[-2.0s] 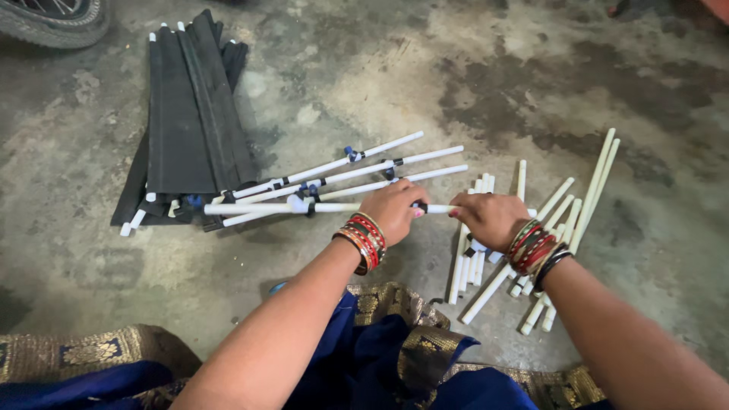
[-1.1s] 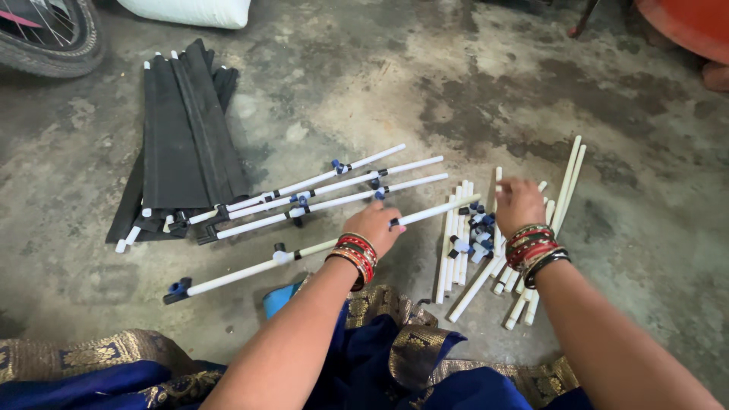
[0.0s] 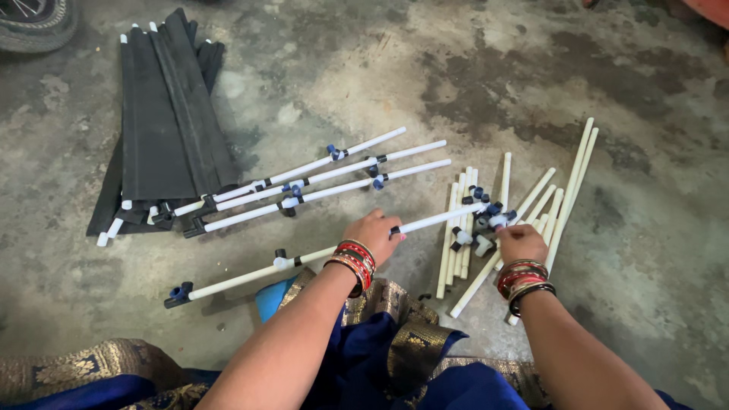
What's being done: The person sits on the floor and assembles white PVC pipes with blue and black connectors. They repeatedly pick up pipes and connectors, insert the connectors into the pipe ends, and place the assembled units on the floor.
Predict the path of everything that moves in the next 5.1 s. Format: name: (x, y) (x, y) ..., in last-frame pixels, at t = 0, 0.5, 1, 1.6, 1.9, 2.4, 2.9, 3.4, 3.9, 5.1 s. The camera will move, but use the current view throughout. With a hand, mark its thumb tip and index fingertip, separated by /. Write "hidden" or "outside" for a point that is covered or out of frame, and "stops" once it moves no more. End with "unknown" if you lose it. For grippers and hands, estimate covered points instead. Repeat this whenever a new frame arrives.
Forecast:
long white pipe assembly with connectors: (326, 253) (333, 247) (331, 235) (333, 232) (345, 238) (344, 232) (358, 239) (344, 231) stops
blue, black and white connector: (500, 221) (494, 199) (497, 192) (500, 181) (505, 160) (507, 157) (508, 151) (507, 183) (506, 181) (519, 190)
left hand: (403, 236)/(398, 230) (405, 228)/(404, 220) (400, 223)/(399, 214) (404, 218)/(402, 209) (413, 215)/(412, 205) (418, 204)/(414, 203) (418, 211)/(414, 216) (416, 215)/(412, 211) (417, 216)/(412, 212) (410, 226)/(411, 194)
right hand: (500, 230)/(508, 233) (502, 212)/(500, 204) (506, 199)/(503, 187) (511, 188)/(506, 179) (518, 162)/(512, 149) (525, 156)/(518, 149) (518, 151)/(511, 144) (514, 176)/(505, 174) (512, 174)/(501, 172) (531, 182)/(520, 185)

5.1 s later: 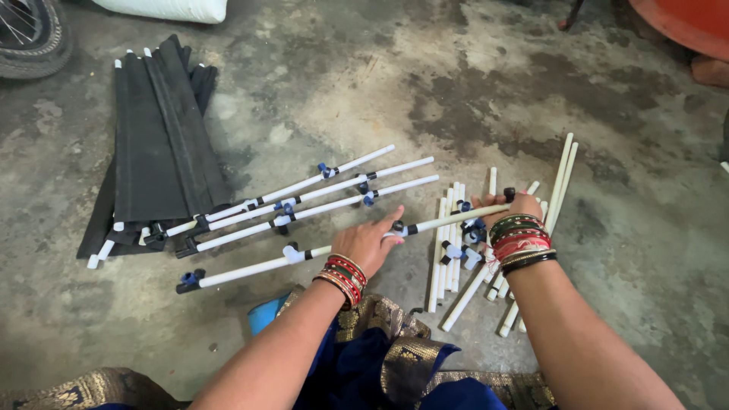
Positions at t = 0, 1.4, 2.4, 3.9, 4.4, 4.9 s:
long white pipe assembly with connectors: (336, 248) (312, 258) (265, 267) stops
long white pipe assembly with connectors: (310, 212) (310, 212) (309, 218) (323, 239) (304, 249) (299, 253)
blue, black and white connector: (509, 202) (457, 225) (419, 227) stops
short white PVC pipe: (408, 184) (408, 184) (408, 184) (429, 218) (414, 221) (414, 216)
left hand: (403, 240)/(403, 207) (354, 255)/(348, 227) (321, 227)/(328, 205) (349, 242)/(350, 225) (375, 237)/(374, 230) (383, 235)/(382, 230)
right hand: (521, 193)/(510, 197) (472, 214)/(470, 213) (510, 233)/(506, 222) (475, 211)/(470, 208) (468, 217)/(465, 215) (545, 268)/(552, 267)

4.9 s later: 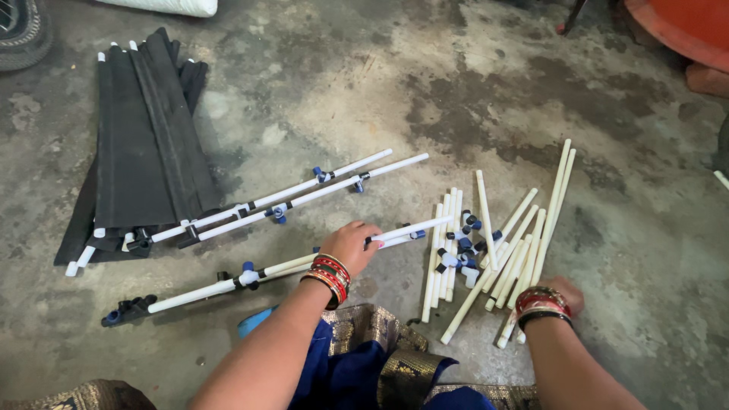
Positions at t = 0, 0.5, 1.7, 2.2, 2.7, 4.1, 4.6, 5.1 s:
long white pipe assembly with connectors: (294, 263) (294, 268) (316, 261) stops
blue, black and white connector: hidden hidden hidden hidden hidden (486, 250) (486, 207) (480, 200)
short white PVC pipe: (515, 311) (515, 312) (434, 208) (431, 210) (433, 210) hidden hidden hidden
short white PVC pipe: (415, 228) (419, 230) (424, 204) (424, 204) (425, 204) (425, 208) (428, 211) (427, 218)
left hand: (379, 242)/(378, 236) (384, 246)/(381, 239) (380, 228)/(389, 217) (380, 226)/(390, 215) (382, 228)/(390, 214) (383, 232)/(390, 219) (387, 234)/(394, 223) (387, 235)/(394, 227)
right hand: (541, 275)/(547, 273) (507, 277)/(519, 284) (426, 215)/(425, 220) (419, 218)/(420, 222) (423, 217)/(423, 221) (488, 255)/(486, 245) (495, 221)/(493, 212) (490, 212)/(486, 203)

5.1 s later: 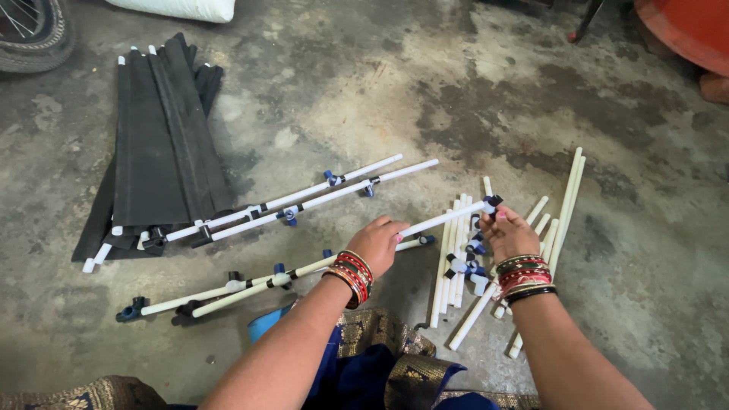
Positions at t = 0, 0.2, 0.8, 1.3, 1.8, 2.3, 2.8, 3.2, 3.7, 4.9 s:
long white pipe assembly with connectors: (329, 261) (329, 260) (321, 239) (319, 227) (315, 232) (325, 245) (327, 249) (321, 253) (332, 250) (325, 250)
blue, black and white connector: (491, 205) (492, 207) (477, 210) (486, 219) (517, 228) (486, 255) hidden hidden hidden hidden
blue, black and white connector: hidden hidden hidden hidden hidden hidden (481, 253) (499, 215) (496, 208) (485, 205)
left hand: (398, 237)/(406, 229) (397, 237)/(406, 230) (387, 229)/(399, 223) (384, 224)/(400, 219) (379, 222)/(395, 214) (391, 236)/(406, 225) (396, 235)/(408, 226) (394, 237)/(405, 228) (398, 236)/(411, 228) (392, 233)/(406, 224)
right hand: (501, 217)/(497, 208) (500, 220)/(498, 209) (485, 213)/(482, 210) (485, 202)/(488, 226) (526, 212)/(523, 238) (483, 252)/(494, 256) (480, 259)/(480, 249) (505, 225)/(498, 221) (502, 212)/(497, 219) (500, 209)/(494, 197)

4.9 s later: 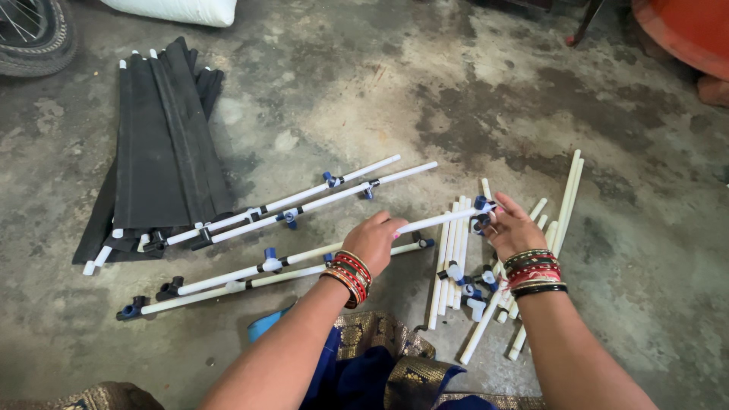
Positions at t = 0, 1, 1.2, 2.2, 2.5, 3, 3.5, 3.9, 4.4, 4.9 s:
long white pipe assembly with connectors: (325, 251) (330, 242) (324, 244) (326, 247) (323, 245) (324, 244) (328, 247) (329, 248) (321, 244) (309, 245)
blue, black and white connector: (484, 206) (490, 213) (480, 206) (483, 211) (484, 228) (485, 216) (481, 204) (484, 214) (483, 216) (516, 214)
short white PVC pipe: (437, 220) (445, 225) (436, 220) (439, 224) (438, 230) (438, 225) (437, 220) (440, 223) (435, 222) (422, 213)
left hand: (392, 234)/(405, 225) (395, 236)/(408, 227) (389, 233)/(401, 225) (390, 237)/(404, 229) (387, 240)/(403, 231) (385, 238)/(403, 229) (390, 234)/(403, 225) (393, 237)/(408, 228) (390, 232)/(404, 225) (376, 225)/(387, 218)
right hand: (500, 210)/(493, 198) (497, 201)/(496, 227) (499, 204)/(488, 211) (491, 218)/(491, 217) (491, 213)/(490, 232) (493, 213)/(491, 217) (493, 211)/(486, 209) (496, 207)/(501, 218) (493, 208)/(485, 207) (524, 211)/(514, 208)

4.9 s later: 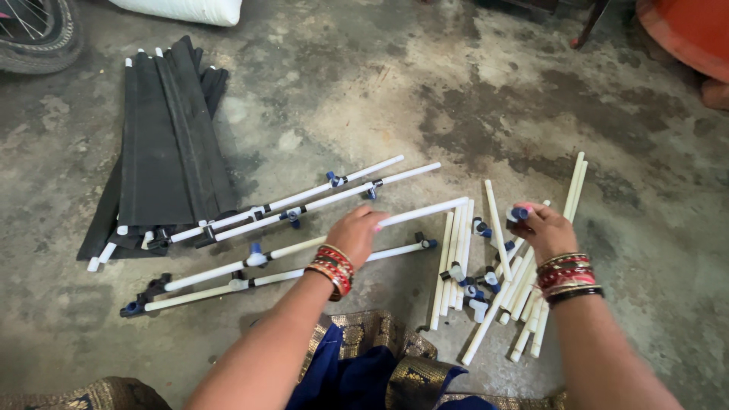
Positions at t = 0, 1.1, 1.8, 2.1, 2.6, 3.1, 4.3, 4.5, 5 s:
long white pipe assembly with connectors: (310, 244) (321, 249) (353, 260) (354, 258) (366, 249) (344, 253) (290, 273) stops
blue, black and white connector: (517, 214) (495, 243) hidden hidden hidden hidden hidden hidden hidden
short white PVC pipe: (423, 212) (441, 222) (479, 229) (486, 227) (499, 223) (472, 211) (526, 213) (535, 243) (512, 248)
left hand: (377, 224)/(388, 217) (392, 236)/(405, 229) (429, 240)/(434, 239) (439, 238)/(437, 236) (446, 236)/(446, 230) (432, 227)/(427, 225) (409, 222)/(408, 224) (411, 223)/(411, 225) (413, 227)/(412, 230)
right hand: (525, 210)/(515, 208) (491, 238)/(488, 234) (530, 206)/(501, 229) (539, 202)/(509, 215) (520, 200)/(503, 224) (468, 209)/(462, 208) (523, 214)/(521, 217) (533, 236)/(533, 250) (507, 258)/(518, 253)

